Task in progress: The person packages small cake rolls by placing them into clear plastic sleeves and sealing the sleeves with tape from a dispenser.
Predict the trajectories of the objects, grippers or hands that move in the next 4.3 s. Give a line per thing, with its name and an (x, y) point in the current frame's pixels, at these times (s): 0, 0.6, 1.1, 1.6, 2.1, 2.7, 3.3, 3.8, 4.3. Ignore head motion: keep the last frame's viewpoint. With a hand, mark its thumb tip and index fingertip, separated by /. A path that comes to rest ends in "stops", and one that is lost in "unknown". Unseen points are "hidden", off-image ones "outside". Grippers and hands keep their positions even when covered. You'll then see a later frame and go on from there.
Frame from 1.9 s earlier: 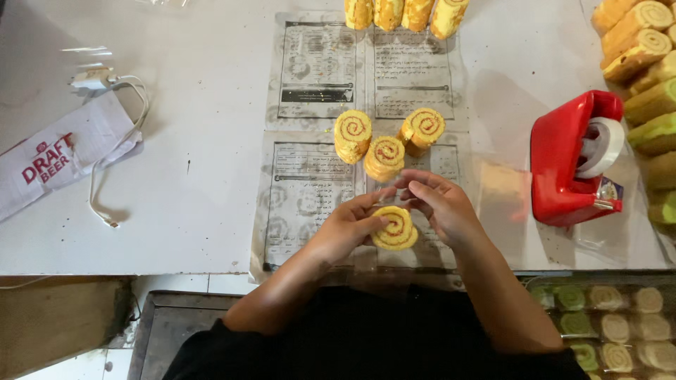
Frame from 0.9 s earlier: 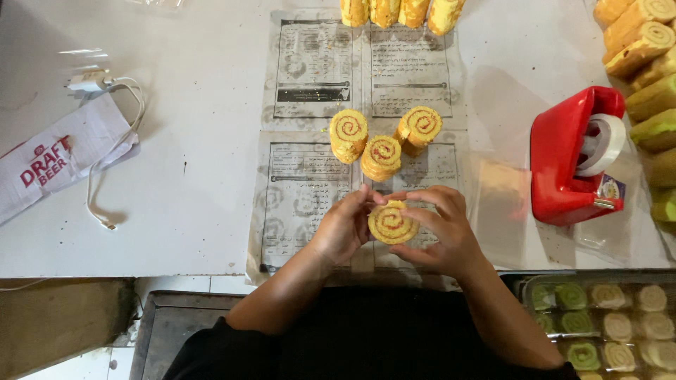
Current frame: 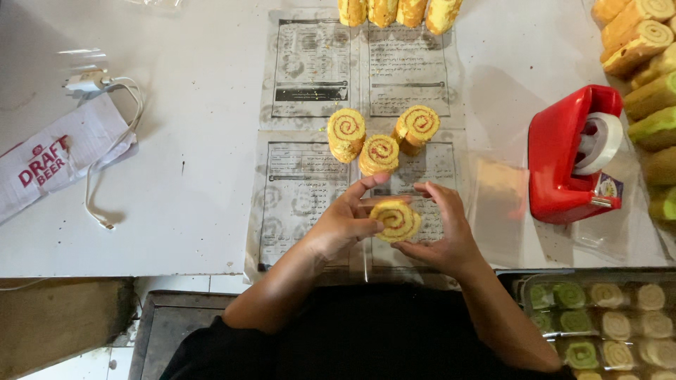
yellow swirl cake slice: (395, 220) (399, 204) (397, 210) (396, 207) (397, 208) (399, 208) (397, 208) (396, 207) (392, 204)
clear plastic sleeve: (391, 224) (396, 215) (392, 219) (394, 215) (397, 213) (399, 211) (397, 211) (398, 209) (396, 205)
left hand: (386, 229)/(388, 175) (385, 201)/(390, 182) (385, 213)/(393, 179) (389, 219)/(387, 177) (389, 211)/(391, 193) (393, 208)/(396, 200) (384, 204)/(391, 200) (392, 209)/(390, 198) (392, 209)/(386, 194)
right hand: (394, 242)/(427, 183) (391, 226)/(418, 195) (398, 230)/(435, 195) (401, 225)/(409, 209) (402, 226)/(422, 207) (405, 220)/(422, 206) (405, 223)/(416, 208) (401, 221)/(407, 213) (425, 233)/(414, 229)

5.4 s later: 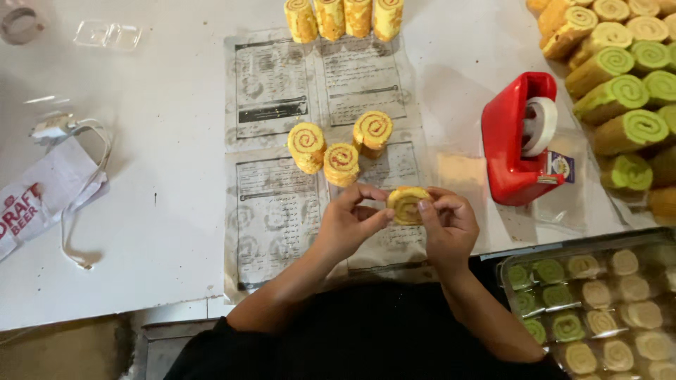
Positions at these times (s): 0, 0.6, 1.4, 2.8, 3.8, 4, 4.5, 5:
yellow swirl cake slice: (409, 206) (430, 204) (460, 196) (435, 206) (371, 237) (368, 241) stops
clear plastic sleeve: (409, 206) (431, 204) (461, 196) (436, 206) (373, 235) (368, 240) stops
clear plastic sleeve: hidden hidden hidden hidden (448, 210) (454, 208) (334, 199) (296, 204)
left hand: (392, 214)/(382, 199) (420, 191)/(408, 199) (478, 191)/(468, 190) (451, 207)/(440, 200) (374, 249)/(370, 222) (369, 244)/(364, 225) (305, 189)/(319, 179) (282, 191)/(293, 171)
right hand: (425, 202)/(440, 210) (440, 196)/(443, 178) (524, 189)/(527, 189) (475, 218)/(474, 224) (438, 200)/(451, 198) (457, 197)/(461, 199) (354, 183)/(358, 161) (339, 168)/(359, 140)

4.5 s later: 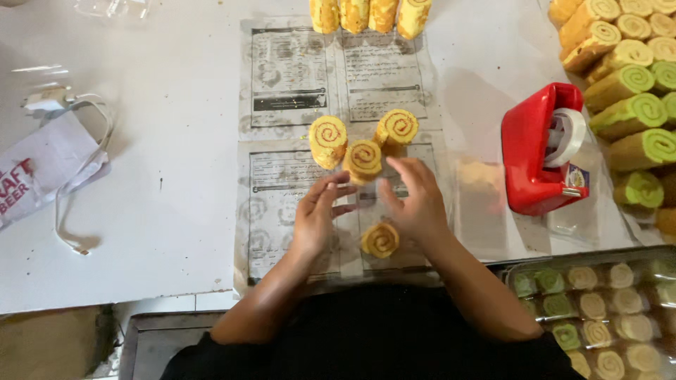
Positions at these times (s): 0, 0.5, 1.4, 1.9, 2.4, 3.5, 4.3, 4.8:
yellow swirl cake slice: (363, 158) (365, 161) (374, 213) (375, 213) (382, 208) (406, 206) (429, 207) (458, 214)
clear plastic sleeve: (361, 197) (320, 200) (371, 208) (373, 215) (380, 211) (404, 207) (431, 207) (461, 214)
left hand: (331, 186)/(346, 176) (307, 186)/(318, 166) (368, 215)/(375, 196) (354, 196)/(379, 190) (375, 207)/(381, 194) (380, 200)/(388, 179) (416, 203)/(404, 212) (462, 212)/(435, 181)
right hand: (384, 183)/(389, 160) (366, 166)/(387, 139) (401, 174)/(406, 158) (392, 224)/(380, 211) (381, 227)/(424, 175) (420, 202)/(432, 205) (441, 206)/(468, 186) (474, 215)/(502, 200)

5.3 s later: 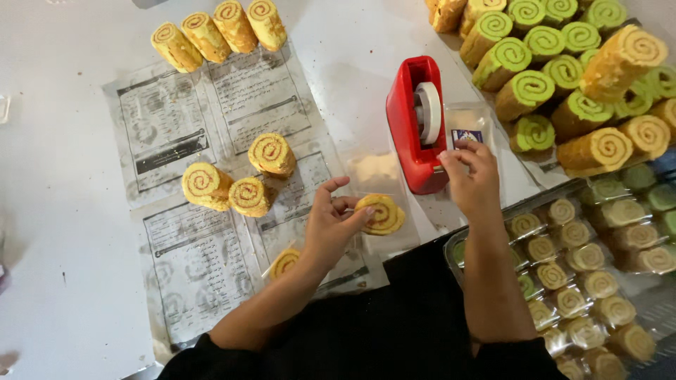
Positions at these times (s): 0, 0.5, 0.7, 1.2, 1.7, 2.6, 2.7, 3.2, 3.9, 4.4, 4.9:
yellow swirl cake slice: (379, 214) (379, 214) (372, 221) (336, 254) (309, 261) (290, 265) (290, 266) (310, 246) (314, 233) (301, 239) (301, 239)
clear plastic sleeve: (379, 214) (379, 215) (372, 221) (339, 253) (314, 259) (294, 263) (292, 261) (313, 245) (320, 232) (314, 233) (308, 234)
clear plastic sleeve: hidden hidden hidden hidden hidden hidden hidden hidden (372, 216) (270, 238) (211, 257)
left hand: (370, 210)/(346, 180) (369, 212)/(346, 180) (365, 217)/(344, 181) (335, 244)/(329, 200) (306, 259)/(301, 209) (278, 265)/(271, 258) (279, 268)/(270, 258) (313, 270)/(302, 226) (328, 259)/(308, 211) (254, 225)/(264, 204) (195, 250)/(193, 228)
right hand: (440, 155)/(445, 158) (446, 186)/(448, 195) (443, 199)/(444, 207) (345, 252)/(359, 245) (318, 253)/(343, 236) (302, 248)/(305, 230) (301, 249)/(311, 235) (318, 240)/(323, 224) (367, 196)/(373, 195) (270, 242)/(271, 227) (239, 212)/(251, 178)

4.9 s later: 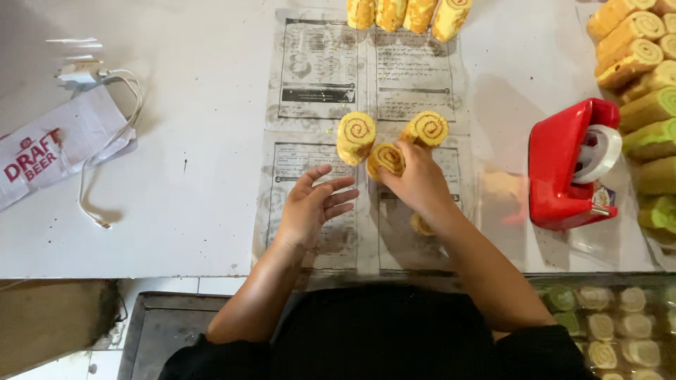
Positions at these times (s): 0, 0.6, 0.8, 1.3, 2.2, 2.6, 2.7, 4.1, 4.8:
yellow swirl cake slice: (387, 160) (388, 198) (382, 205) (394, 218) (402, 210) (399, 209) (399, 209) (425, 210) (427, 213)
clear plastic sleeve: (336, 203) (356, 220) (371, 218) (394, 215) (398, 224) (398, 224) (398, 224) (424, 213) (427, 214)
left hand: (328, 190)/(328, 169) (347, 187)/(368, 174) (357, 188)/(377, 175) (381, 206)/(394, 193) (394, 212)/(397, 184) (387, 209)/(392, 181) (388, 208)/(393, 180) (405, 206)/(399, 212) (414, 210)/(404, 218)
right hand: (378, 173)/(395, 147) (391, 223)/(407, 177) (377, 225)/(392, 187) (421, 192)/(417, 184) (397, 234)/(444, 180) (413, 256)/(419, 251) (410, 255)/(414, 253) (431, 214)/(456, 190) (438, 216)/(460, 194)

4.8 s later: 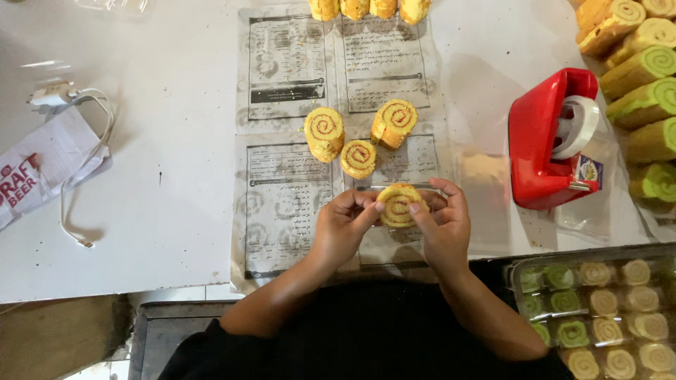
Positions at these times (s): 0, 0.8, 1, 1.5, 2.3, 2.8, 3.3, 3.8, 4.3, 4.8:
yellow swirl cake slice: (399, 205) (404, 207) (405, 204) (433, 207) (425, 214) (400, 228) (396, 227) (397, 227) (393, 231) (388, 225)
clear plastic sleeve: (399, 206) (402, 206) (405, 203) (433, 207) (428, 214) (400, 228) (396, 230) (397, 229) (393, 233) (389, 228)
left hand: (384, 203)/(376, 212) (389, 215)/(365, 189) (402, 212)/(377, 183) (429, 210)/(407, 178) (422, 213)/(409, 174) (398, 226)/(396, 183) (391, 229)/(392, 183) (396, 229)/(398, 195) (398, 230)/(399, 210) (390, 219)/(389, 207)
right hand: (412, 206)/(434, 182) (418, 204)/(431, 184) (421, 206)/(435, 188) (580, 174)/(598, 173) (555, 212)/(550, 222) (413, 232)/(434, 230) (413, 219)/(432, 223) (421, 222)/(437, 227) (408, 229)/(425, 232) (412, 245)/(425, 243)

